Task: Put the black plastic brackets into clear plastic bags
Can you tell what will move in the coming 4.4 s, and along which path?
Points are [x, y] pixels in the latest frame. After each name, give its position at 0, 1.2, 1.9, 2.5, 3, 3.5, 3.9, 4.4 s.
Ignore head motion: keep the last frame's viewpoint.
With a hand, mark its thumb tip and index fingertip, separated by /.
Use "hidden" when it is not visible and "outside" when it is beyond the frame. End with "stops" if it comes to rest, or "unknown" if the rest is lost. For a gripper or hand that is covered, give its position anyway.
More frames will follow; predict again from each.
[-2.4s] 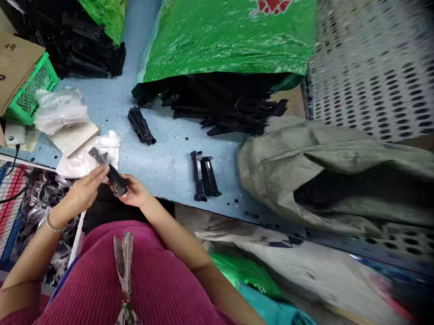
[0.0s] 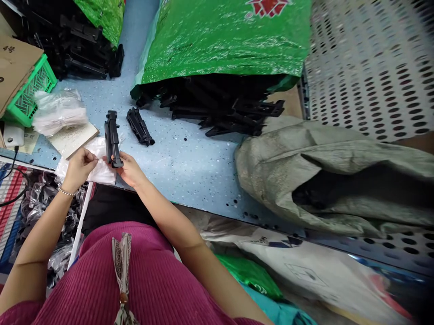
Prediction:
black plastic bracket set: [113, 140] [108, 179] hidden hidden hidden hidden hidden hidden
black plastic bracket set: [140, 126] [140, 126] [140, 126] [139, 141] [171, 154] [163, 164] [193, 162] [193, 162]
black plastic bracket set: hidden hidden hidden hidden hidden hidden [210, 136] [153, 146]
clear plastic bag: [95, 159] [104, 172] hidden hidden hidden hidden hidden hidden
left hand: [97, 161]/[91, 159] [105, 197]/[122, 181] [81, 220]/[82, 219] [102, 189]/[106, 188] [169, 159]/[163, 143] [156, 157]/[152, 149] [181, 164]/[172, 130] [163, 137]/[158, 143]
right hand: [110, 154]/[113, 156] [116, 187]/[117, 186] [133, 165]/[127, 154] [147, 150]/[139, 147] [188, 132]/[175, 156] [212, 128]/[208, 124] [214, 134]/[211, 127] [165, 157]/[158, 168]

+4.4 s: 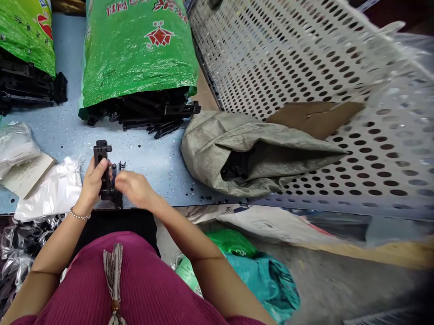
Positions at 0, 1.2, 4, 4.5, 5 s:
black plastic bracket set: [119, 186] [119, 186] [119, 186] [146, 178] [144, 185]
black plastic bracket set: [103, 169] [113, 194] [113, 194] [132, 183] [134, 191]
black plastic bracket set: hidden [113, 164] [121, 188] stops
black plastic bracket set: hidden hidden [105, 167] [103, 174] [102, 179]
right hand: [113, 177]/[116, 185] [125, 158]/[123, 172] [113, 158]/[118, 167] [131, 182]/[130, 172] [104, 202]/[105, 188]

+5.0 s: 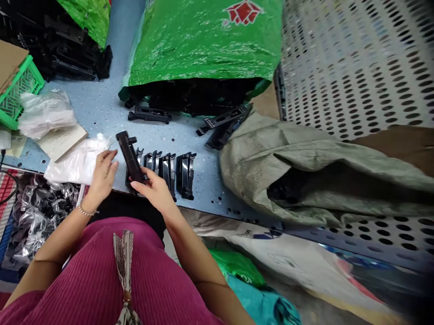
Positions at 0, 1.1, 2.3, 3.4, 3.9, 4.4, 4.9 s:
black plastic bracket set: [153, 165] [153, 165] [153, 165] [153, 165] [153, 165] [131, 169] [112, 151]
black plastic bracket set: [139, 162] [139, 162] [120, 168] [96, 177] [82, 185] hidden hidden
black plastic bracket set: [131, 161] [91, 181] hidden hidden hidden hidden hidden
clear plastic bag: [95, 157] [84, 166] hidden hidden hidden hidden hidden
clear plastic bag: hidden hidden hidden [86, 162] [82, 181] hidden hidden
left hand: [117, 163]/[116, 154] [72, 166]/[79, 153] [47, 194]/[46, 201] [75, 165]/[81, 149] [86, 220]/[96, 207] [39, 188]/[39, 191] [93, 161]/[91, 165]
right hand: [129, 183]/[131, 170] [104, 183]/[94, 198] [134, 160]/[124, 154] [103, 184]/[98, 188] [103, 199]/[95, 198] [142, 163]/[135, 159] [112, 163]/[109, 163]

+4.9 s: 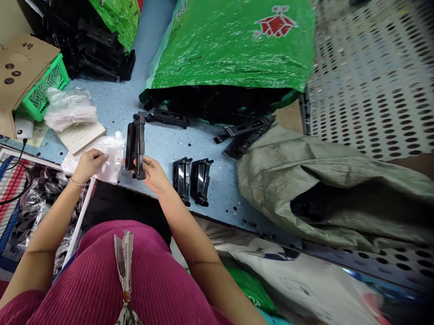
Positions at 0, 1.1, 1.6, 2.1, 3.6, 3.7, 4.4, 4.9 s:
black plastic bracket set: [201, 181] [201, 181] [201, 181] [201, 181] [201, 181] [201, 181] [201, 181] [192, 179]
black plastic bracket set: [182, 180] [182, 180] [183, 184] [158, 173] [113, 173] [115, 175] hidden hidden
black plastic bracket set: [136, 146] [115, 168] hidden hidden hidden hidden hidden hidden
clear plastic bag: [103, 159] [114, 164] hidden hidden hidden hidden hidden hidden
clear plastic bag: hidden hidden hidden [101, 156] [112, 166] [114, 166] hidden hidden
left hand: [109, 157]/[106, 161] [120, 199]/[133, 183] [53, 188]/[41, 195] [116, 163]/[115, 162] [109, 196]/[127, 181] [108, 196]/[126, 182] [53, 186]/[49, 187] [97, 176]/[95, 180]
right hand: [132, 159]/[127, 160] [116, 179]/[118, 184] [186, 167]/[172, 168] [173, 168]/[166, 164] [118, 183]/[119, 185] [119, 182]/[119, 186] [141, 186]/[133, 179] [200, 170]/[187, 165]

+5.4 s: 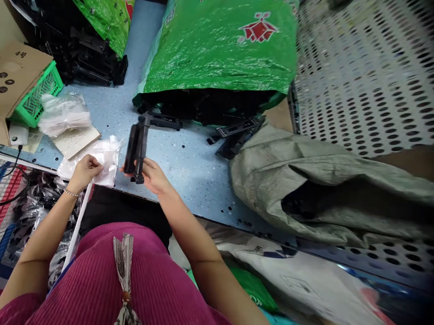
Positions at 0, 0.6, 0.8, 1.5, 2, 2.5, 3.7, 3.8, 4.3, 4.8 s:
black plastic bracket set: [136, 150] [116, 151] [126, 164] [116, 173] hidden hidden hidden hidden hidden hidden
black plastic bracket set: [163, 123] [163, 123] [163, 123] [163, 123] [163, 123] [163, 123] [151, 138] [155, 138] [163, 143] [184, 161]
clear plastic bag: [98, 162] [94, 163] [97, 163] [110, 167] [54, 195] hidden hidden hidden hidden hidden
left hand: [105, 167]/[97, 165] [86, 162]/[93, 161] [88, 159]/[92, 159] [103, 189]/[120, 174] [68, 211]/[74, 209] [66, 188]/[65, 186] unknown
right hand: [134, 160]/[128, 163] [114, 159]/[112, 162] [123, 174]/[113, 179] [115, 179]/[110, 187] [110, 209]/[101, 202] [122, 192]/[118, 190] [150, 160]/[152, 151] [156, 158]/[151, 153] [145, 167]/[146, 174] [173, 115]/[175, 102]

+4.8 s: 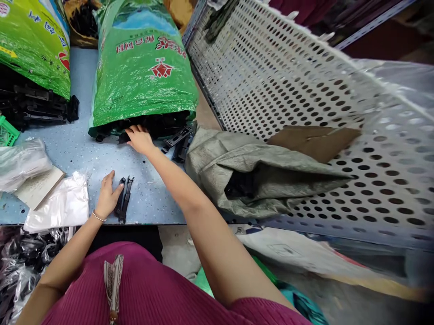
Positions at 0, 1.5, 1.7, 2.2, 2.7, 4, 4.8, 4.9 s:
black plastic bracket set: [127, 136] [131, 197] stops
black plastic bracket set: [176, 139] [124, 171] [112, 180] [105, 173] [110, 196] [120, 199] stops
black plastic bracket set: [182, 149] [182, 149] [182, 149] [182, 149] [169, 153] [104, 194] [106, 202] [106, 202]
black plastic bracket set: hidden hidden hidden hidden hidden [157, 127] [140, 149] [132, 161]
left hand: [122, 184]/[115, 170] [106, 160]/[125, 165] [110, 162]/[119, 165] [104, 161]/[104, 156] [112, 185]/[108, 170] [103, 188]/[98, 179] [113, 180]/[106, 162] [121, 180]/[110, 157]
right hand: [127, 141]/[125, 130] [131, 180]/[133, 166] [126, 180]/[124, 175] [113, 191]/[117, 200] [168, 162]/[164, 152] [156, 132]/[152, 130] [150, 135]/[147, 134] [145, 139]/[141, 139]

